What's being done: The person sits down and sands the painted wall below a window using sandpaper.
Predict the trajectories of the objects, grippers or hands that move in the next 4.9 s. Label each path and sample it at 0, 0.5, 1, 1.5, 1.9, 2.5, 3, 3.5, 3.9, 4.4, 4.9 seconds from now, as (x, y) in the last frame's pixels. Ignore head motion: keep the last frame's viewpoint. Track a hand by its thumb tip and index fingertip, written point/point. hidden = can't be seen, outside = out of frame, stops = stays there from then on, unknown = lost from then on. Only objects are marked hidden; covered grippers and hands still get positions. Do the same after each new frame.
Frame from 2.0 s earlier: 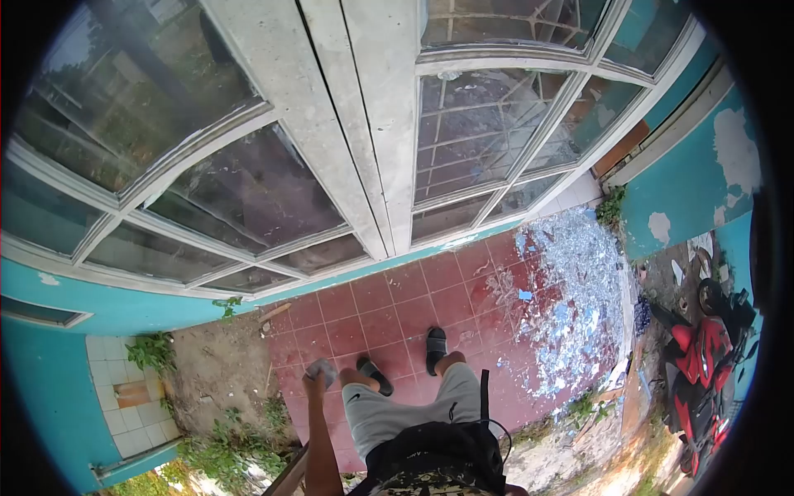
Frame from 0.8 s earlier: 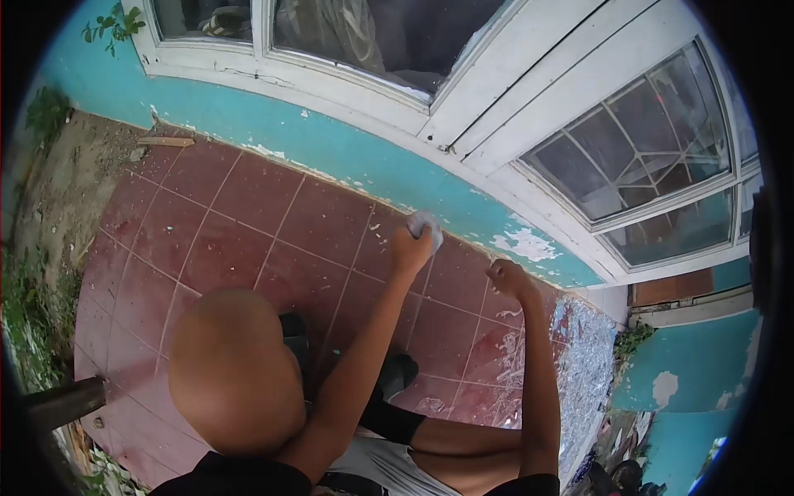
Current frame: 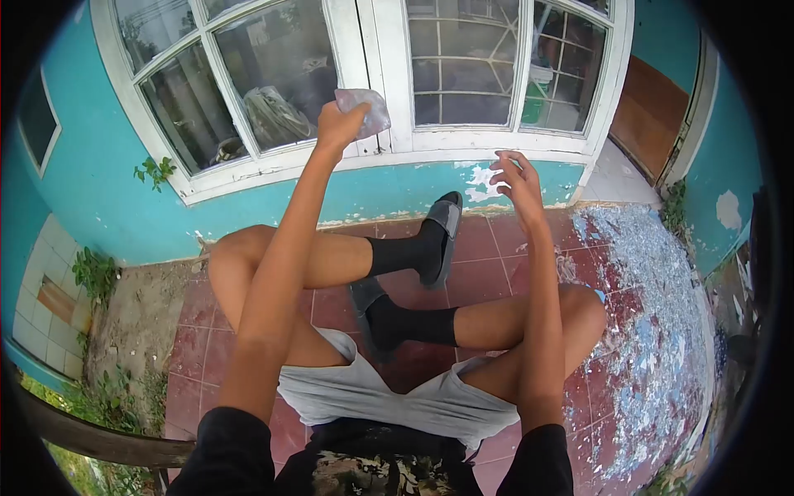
folded grey sandpaper: (365, 110) (335, 205) (338, 188) (363, 190) (367, 192) (345, 182) (365, 199) (355, 187) (348, 180) (355, 188) (357, 186)
left hand: (368, 107)/(362, 112) (333, 190)/(336, 201) (348, 185)/(345, 190) (365, 187)/(364, 191) (368, 190)/(366, 194) (353, 184)/(353, 186) (364, 195)/(363, 196) (361, 191)/(359, 193) (356, 185)/(356, 187) stops
right hand: (501, 155)/(496, 156) (441, 195)/(445, 190) (441, 212)/(446, 208) (436, 217)/(439, 212) (432, 220)/(436, 214) (435, 224)/(438, 219) (435, 227)/(438, 221) stops

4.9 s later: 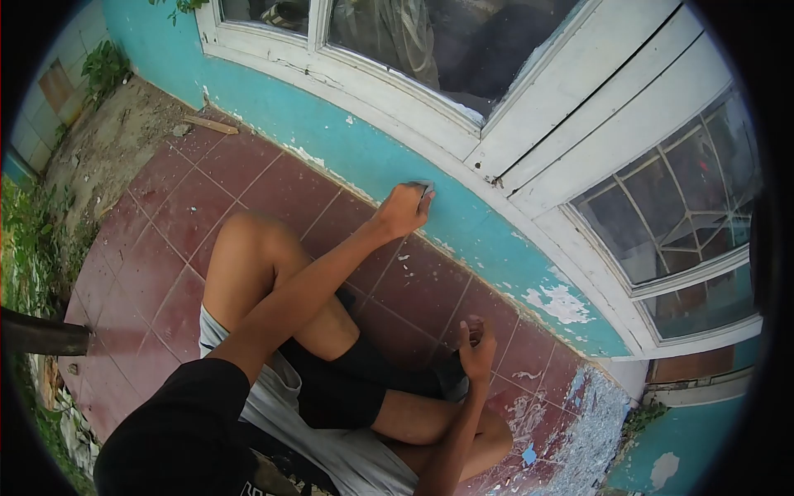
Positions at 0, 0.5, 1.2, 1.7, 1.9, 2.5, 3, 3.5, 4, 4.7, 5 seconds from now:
folded grey sandpaper: (426, 190) (423, 177) (426, 179) (421, 200) (419, 174) (423, 205) (421, 182) (424, 196) (421, 181) (415, 171) (417, 183)
left hand: (432, 193)/(424, 197) (431, 181)/(427, 187) (437, 191)/(431, 194) (424, 198)/(420, 200) (427, 189)/(423, 190) (430, 209)/(427, 207) (428, 195)/(423, 197) stops

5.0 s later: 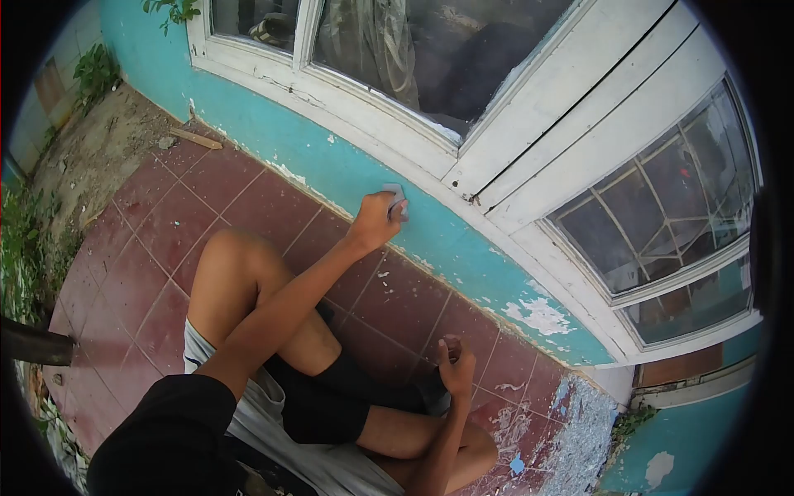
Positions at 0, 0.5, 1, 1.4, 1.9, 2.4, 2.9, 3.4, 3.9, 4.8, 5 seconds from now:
folded grey sandpaper: (396, 201) (402, 210) (402, 215) (401, 208) (401, 227) (406, 220) (402, 205) (407, 229) (402, 216) (397, 203) (366, 170)
left hand: (406, 208)/(400, 211) (406, 213)/(398, 216) (409, 217)/(403, 216) (408, 206)/(400, 211) (406, 224)/(402, 221) (414, 232)/(408, 232) (408, 214)/(403, 215) (413, 224)/(404, 227) (409, 205)/(398, 213) (391, 182)/(387, 193) (359, 155)/(360, 171)

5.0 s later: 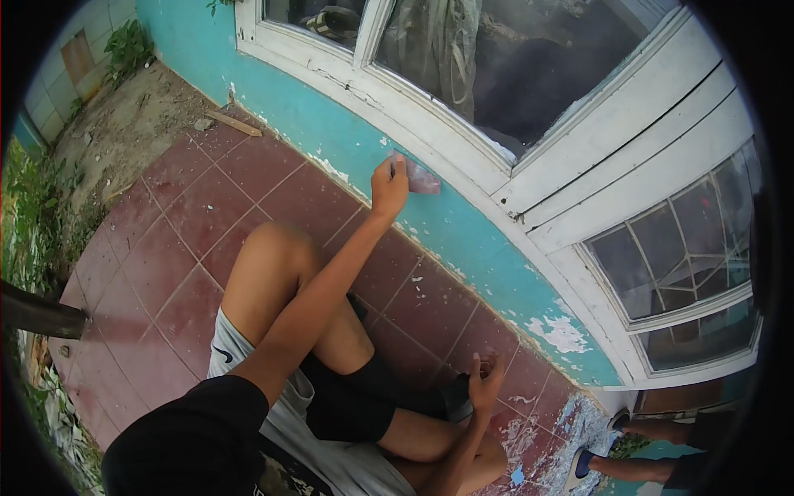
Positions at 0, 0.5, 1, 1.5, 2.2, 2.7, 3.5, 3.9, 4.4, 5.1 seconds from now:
folded grey sandpaper: (417, 176) (431, 184) (446, 214) (431, 191) (444, 213) (420, 184) (451, 225) (448, 222) (441, 198) (449, 210)
left hand: (412, 161)/(410, 177) (416, 163)/(414, 182) (431, 183)/(426, 200) (420, 170)/(417, 192) (425, 181)/(423, 200) (410, 165)/(417, 187) (439, 203)/(437, 220) (433, 198)/(431, 213) (440, 191)/(434, 201) (453, 214)/(450, 217)

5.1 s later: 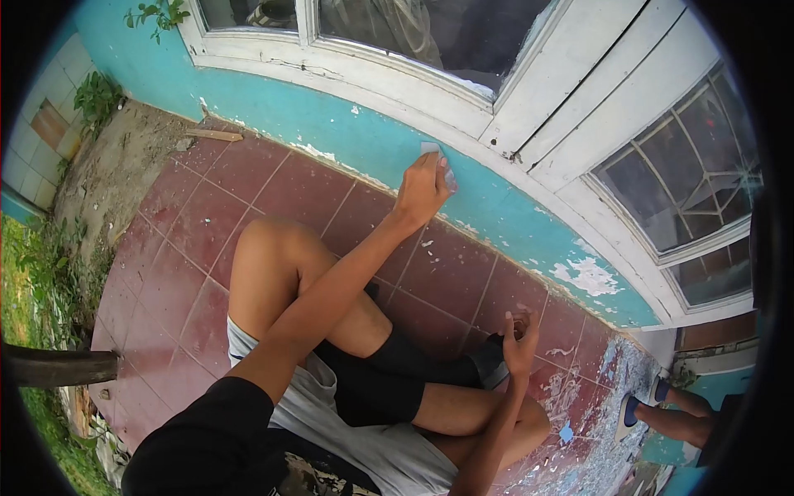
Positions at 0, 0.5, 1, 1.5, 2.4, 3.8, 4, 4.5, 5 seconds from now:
folded grey sandpaper: (439, 165) (446, 185) (440, 179) (439, 173) (440, 186) (438, 193) (429, 181) (438, 196) (433, 184)
left hand: (444, 168)/(441, 171) (452, 182)/(445, 189) (443, 173)/(437, 178) (445, 174)/(437, 180) (443, 188)/(436, 192) (440, 183)/(435, 183) (432, 176)/(430, 180) (433, 183)/(432, 184) (431, 174)/(432, 177)

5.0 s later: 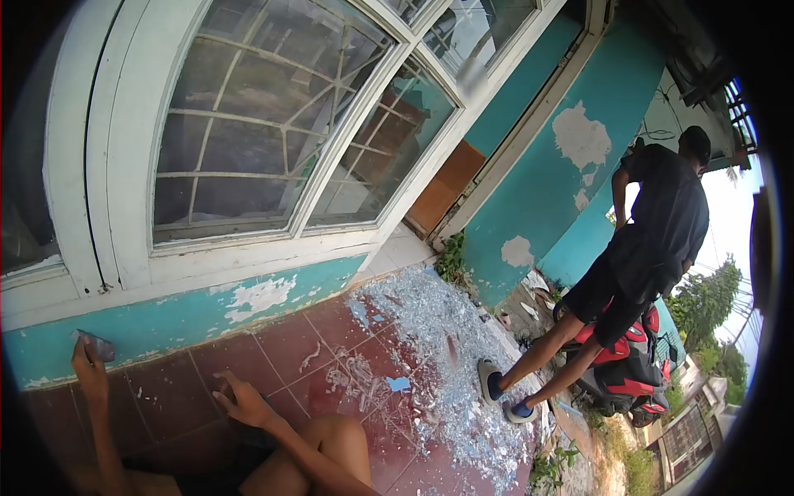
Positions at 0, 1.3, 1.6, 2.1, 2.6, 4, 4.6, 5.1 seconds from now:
left hand: (90, 341)/(94, 341) (103, 349)/(103, 350) (105, 349)/(103, 349) (89, 339)/(90, 342) (95, 343)/(95, 345) stops

